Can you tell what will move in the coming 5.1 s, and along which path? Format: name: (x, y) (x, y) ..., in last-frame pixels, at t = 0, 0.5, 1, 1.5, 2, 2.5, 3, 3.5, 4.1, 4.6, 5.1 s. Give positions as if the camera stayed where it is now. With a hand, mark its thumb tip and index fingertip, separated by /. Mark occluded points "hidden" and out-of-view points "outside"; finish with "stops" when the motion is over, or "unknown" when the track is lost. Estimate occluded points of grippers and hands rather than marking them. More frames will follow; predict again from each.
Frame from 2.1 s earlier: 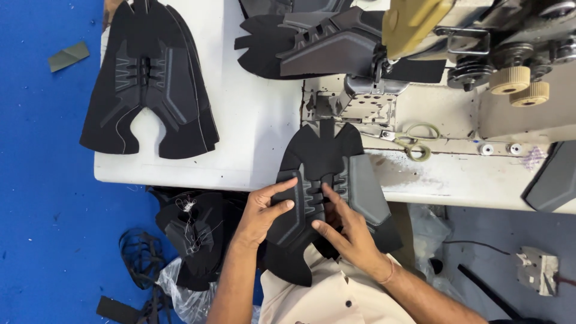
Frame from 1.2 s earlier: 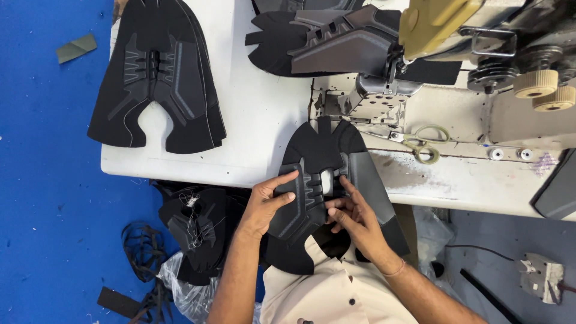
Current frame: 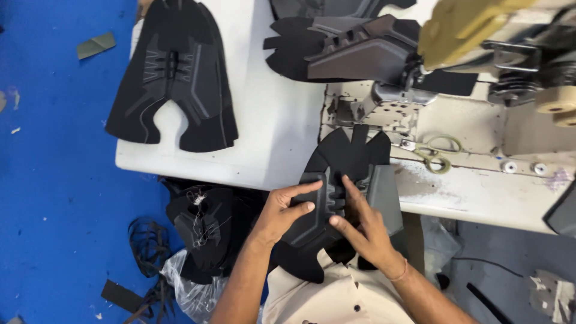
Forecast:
black shoe upper with grey panels: (344, 196) (368, 202) (364, 204) (344, 194) stops
left hand: (314, 209)/(321, 185) (340, 212)/(354, 190) (336, 208)/(350, 185) (311, 200)/(317, 178) stops
right hand: (333, 220)/(347, 177) (348, 229)/(375, 187) (343, 226)/(365, 186) (318, 213)/(330, 169) (337, 205)/(345, 172) (362, 190)/(372, 160) (362, 187)/(362, 158) (361, 188)/(361, 162) (360, 189)/(360, 164) (361, 188)/(361, 167) (357, 205)/(364, 173)

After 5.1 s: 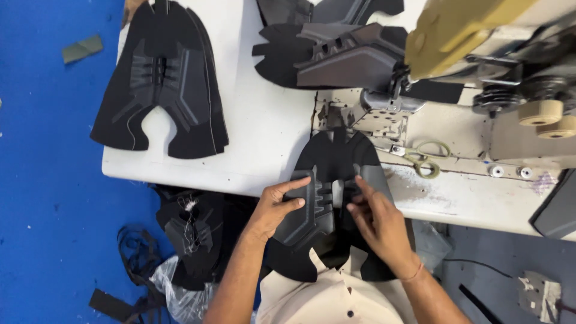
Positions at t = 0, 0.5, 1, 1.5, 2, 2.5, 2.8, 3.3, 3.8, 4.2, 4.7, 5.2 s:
black shoe upper with grey panels: (337, 198) (335, 205) (362, 194) (355, 141) (350, 130) (376, 112) (386, 109) (392, 92) (391, 82) (386, 82) (380, 65) (373, 51)
left hand: (304, 205)/(310, 179) (312, 212)/(320, 185) (336, 201)/(353, 178) (341, 143)/(369, 119) (335, 132)/(367, 108) (356, 119)/(378, 90) (359, 121)/(379, 91) (369, 105)/(374, 87) (371, 90)/(370, 75) (357, 119)/(369, 90) (362, 94)/(372, 61) (364, 88)/(358, 60)
right hand: (350, 208)/(357, 176) (326, 236)/(341, 187) (343, 232)/(369, 192) (333, 176)/(365, 143) (327, 165)/(362, 133) (355, 154)/(386, 134) (362, 156)/(393, 142) (378, 139)/(412, 123) (380, 122)/(415, 108) (380, 129)/(414, 116) (382, 122)/(417, 101) (394, 124)/(405, 111)

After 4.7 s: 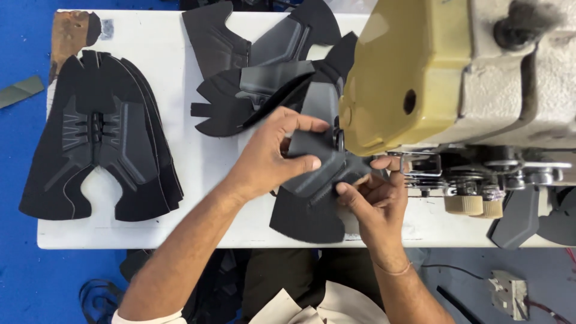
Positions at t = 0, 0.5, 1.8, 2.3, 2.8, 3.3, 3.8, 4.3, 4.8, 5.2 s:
black shoe upper with grey panels: (329, 148) (322, 130) (318, 117) (294, 95) (271, 121) (266, 173) stops
black shoe upper with grey panels: (261, 97) (261, 97) (261, 97) (261, 97) (261, 97) (261, 97) (217, 141) (215, 156) stops
green-handled scissors: (380, 199) (380, 199) (380, 199) (380, 199) (380, 199) (380, 199) (376, 211) (408, 219) (342, 237) (335, 244)
left hand: (318, 165)/(324, 129) (319, 158)/(310, 128) (318, 174)/(322, 113) (320, 155)/(302, 98) (315, 163)/(299, 133) (311, 215)/(297, 201) (293, 181)/(254, 164) (295, 203)/(254, 182) (287, 199)/(243, 180) (282, 197)/(239, 177)
right hand: (342, 186)/(373, 164) (355, 183)/(364, 168) (354, 209)/(363, 185) (369, 171)/(379, 157) (384, 147)/(395, 137) (399, 196)/(398, 183) (407, 220)/(408, 205) (421, 240)/(428, 232) (361, 250)/(368, 214) (350, 249)/(362, 221)

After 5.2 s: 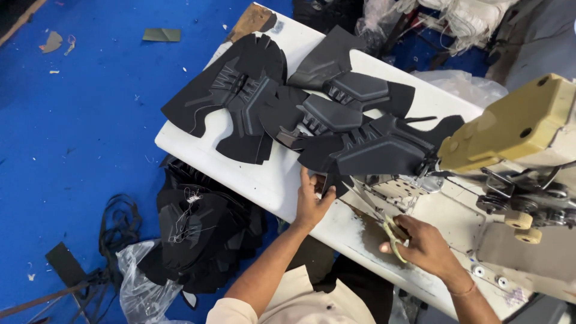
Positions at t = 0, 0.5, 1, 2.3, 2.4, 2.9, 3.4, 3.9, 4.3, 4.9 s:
black shoe upper with grey panels: (313, 124) (309, 121) (308, 124) (311, 104) stops
green-handled scissors: (385, 225) (365, 210) (369, 217) (409, 234) (412, 238) (421, 221) stops
black shoe upper with grey panels: (236, 90) (236, 90) (236, 90) (238, 98) (240, 97) (266, 198) (343, 248) (341, 237) (349, 235) (350, 233)
left hand: (332, 189)/(306, 157) (336, 190)/(306, 158) (335, 188)/(307, 156) (233, 101)/(202, 68) (225, 99)/(197, 69) (302, 241)/(296, 221) (295, 249)/(312, 251) (284, 287)/(292, 247) (290, 286)/(307, 247) (288, 286)/(299, 242)
right hand: (381, 248)/(396, 232) (376, 237)/(383, 216) (392, 233)/(391, 221) (424, 255)/(431, 239) (427, 258)/(437, 242) (315, 295)/(307, 247) (393, 243)/(393, 232) (373, 292)/(381, 253) (378, 281)/(387, 237) (378, 290)/(384, 239)

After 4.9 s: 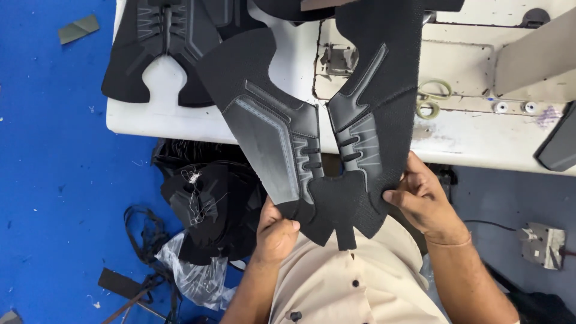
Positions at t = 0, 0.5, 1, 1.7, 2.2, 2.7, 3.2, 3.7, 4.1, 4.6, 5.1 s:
black shoe upper with grey panels: (328, 148) (331, 153) (330, 154) (327, 156) (331, 151) (309, 183) (337, 171) (360, 162) (344, 163) (344, 154) (336, 155)
grey side panel piece: (560, 146) (560, 146) (560, 146) (560, 146) (560, 146) (560, 146) outside outside (477, 169) (317, 174) (301, 172)
left hand: (292, 226)/(292, 178) (300, 226)/(294, 186) (300, 216)/(294, 182) (297, 207)/(290, 180) (296, 211)/(292, 182) (282, 197)/(278, 191) unknown
right hand: (387, 199)/(383, 141) (389, 199)/(386, 145) (389, 200)/(387, 143) (378, 187)/(378, 148) (379, 188)/(379, 149) (339, 242)/(327, 224) outside outside outside/(573, 186) (340, 191)/(340, 187) (329, 189)/(326, 177)

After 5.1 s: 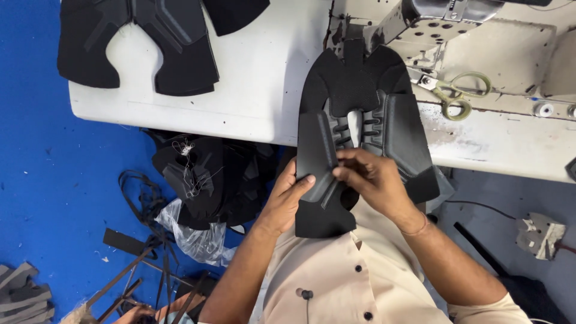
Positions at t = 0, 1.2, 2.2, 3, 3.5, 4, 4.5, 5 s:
black shoe upper with grey panels: (356, 135) (361, 142) (380, 155) (407, 83) (402, 69) (443, 53) (447, 57) (458, 47)
grey side panel piece: (315, 155) (319, 159) (334, 172) (347, 93) (342, 73) (372, 81) (378, 88) (382, 78)
left hand: (313, 178)/(317, 159) (315, 182)/(317, 166) (339, 178)/(344, 145) (384, 83)/(422, 47) (375, 56)/(421, 19) (409, 48)/(426, 15) (416, 57)/(429, 23) (423, 45)/(428, 21)
right hand: (343, 171)/(340, 157) (340, 175)/(349, 123) (360, 192)/(376, 144) (368, 124)/(405, 88) (360, 102)/(403, 71) (406, 92)/(453, 54) (413, 99)/(456, 61) (421, 86)/(469, 47)

